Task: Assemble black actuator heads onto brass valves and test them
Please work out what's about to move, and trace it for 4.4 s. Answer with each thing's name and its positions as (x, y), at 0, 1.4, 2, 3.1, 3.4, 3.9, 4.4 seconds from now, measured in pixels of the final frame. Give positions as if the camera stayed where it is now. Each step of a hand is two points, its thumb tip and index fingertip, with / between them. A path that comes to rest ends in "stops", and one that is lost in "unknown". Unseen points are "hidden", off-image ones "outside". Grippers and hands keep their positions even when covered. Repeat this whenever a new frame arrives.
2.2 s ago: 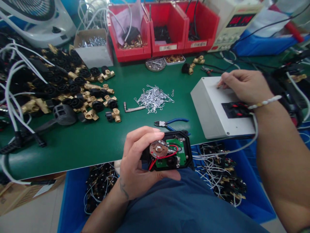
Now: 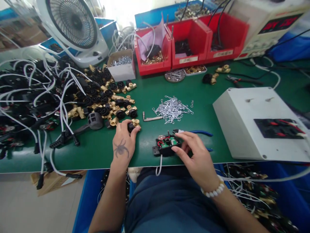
black actuator head with white cable: (167, 144) (157, 139) (155, 136) (160, 135) (165, 139) (171, 135) (176, 132)
brass valve with black collar: (133, 125) (189, 161) (188, 163) (168, 159) (169, 164) (170, 155) (178, 154)
left hand: (138, 125)/(132, 121) (154, 135)/(161, 129) (141, 127)/(155, 122) (149, 133)/(155, 117) (160, 143)/(159, 117) (182, 156)/(167, 120) (190, 161)/(170, 124)
right hand: (174, 145)/(174, 135) (198, 172)/(190, 147) (197, 176)/(192, 149) (178, 164)/(172, 151) (182, 160)/(171, 155) (184, 153)/(174, 144) (190, 150)/(183, 143)

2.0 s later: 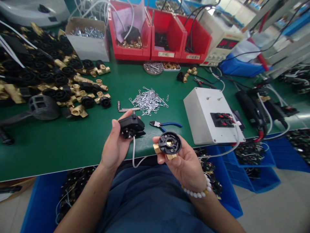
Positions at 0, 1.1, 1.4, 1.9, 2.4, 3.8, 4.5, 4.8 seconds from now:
black actuator head with white cable: (132, 126) (137, 125) (142, 127) (149, 124) (154, 121) (138, 126) (151, 126) (150, 125)
brass valve with black collar: (168, 146) (145, 147) (146, 151) (149, 141) (156, 140) (143, 140) (150, 140) (148, 139)
left hand: (115, 116)/(132, 112) (125, 121)/(132, 105) (137, 132)/(137, 104) (159, 143)/(146, 107) (164, 149)/(148, 112) (147, 144)/(133, 121) (157, 143)/(146, 118) (158, 144)/(147, 117)
right hand: (171, 160)/(167, 136) (154, 152)/(149, 141) (158, 147)/(147, 145) (160, 141)/(151, 134) (166, 137)/(159, 133) (150, 113)/(151, 115) (159, 123)/(156, 122) (156, 124)/(151, 127)

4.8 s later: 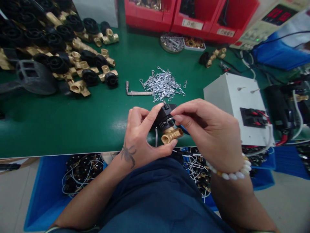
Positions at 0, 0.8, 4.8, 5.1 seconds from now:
blue-handled cutting pliers: (184, 130) (180, 124) (196, 128) (237, 125)
left hand: (172, 138)/(163, 104) (171, 139)/(163, 104) (173, 142)/(169, 108) (173, 142)/(170, 108)
right hand: (176, 114)/(170, 117) (177, 127)/(180, 116) (217, 127)/(213, 119) (220, 128)/(205, 116)

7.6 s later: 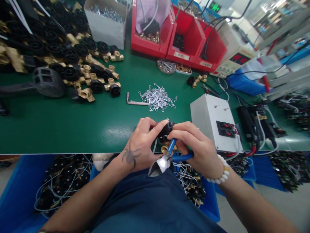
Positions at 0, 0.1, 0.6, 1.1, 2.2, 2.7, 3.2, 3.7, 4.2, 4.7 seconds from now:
blue-handled cutting pliers: (170, 157) (168, 165) (211, 132) (202, 131) (243, 124) (181, 136) (223, 127) (190, 136) (201, 131) (250, 132)
left hand: (168, 151)/(170, 121) (167, 151)/(171, 122) (166, 146)/(160, 130) (166, 147)/(160, 132) (166, 147)/(158, 134) (166, 147)/(158, 134) stops
right hand: (175, 139)/(166, 139) (173, 143)/(165, 143) (199, 134)/(199, 128) (202, 133)/(199, 128) (207, 127)/(206, 124) (196, 133)/(190, 130) (206, 128)/(203, 124) (201, 133)/(195, 129) (204, 130)/(200, 127) (209, 128)/(206, 126)

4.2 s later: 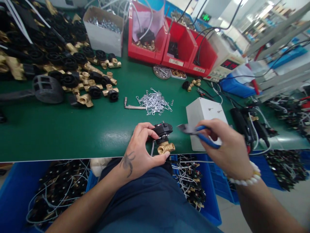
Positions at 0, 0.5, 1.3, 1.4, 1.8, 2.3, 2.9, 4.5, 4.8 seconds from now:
blue-handled cutting pliers: (197, 132) (240, 132) (181, 140) (222, 131) (246, 125) (173, 151) (234, 123) hidden (180, 142)
right hand: (199, 131)/(195, 128) (203, 129)/(201, 127) (194, 137)/(187, 137) (204, 130)/(200, 128) (204, 129)/(202, 126) (171, 152)/(163, 133) (195, 130)/(193, 122) unknown

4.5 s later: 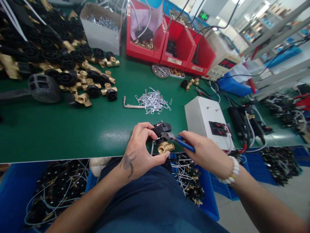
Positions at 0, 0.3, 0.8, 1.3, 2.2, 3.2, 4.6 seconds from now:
blue-handled cutting pliers: hidden (179, 142) (214, 131) (179, 141) (212, 133) (217, 129) (193, 137)

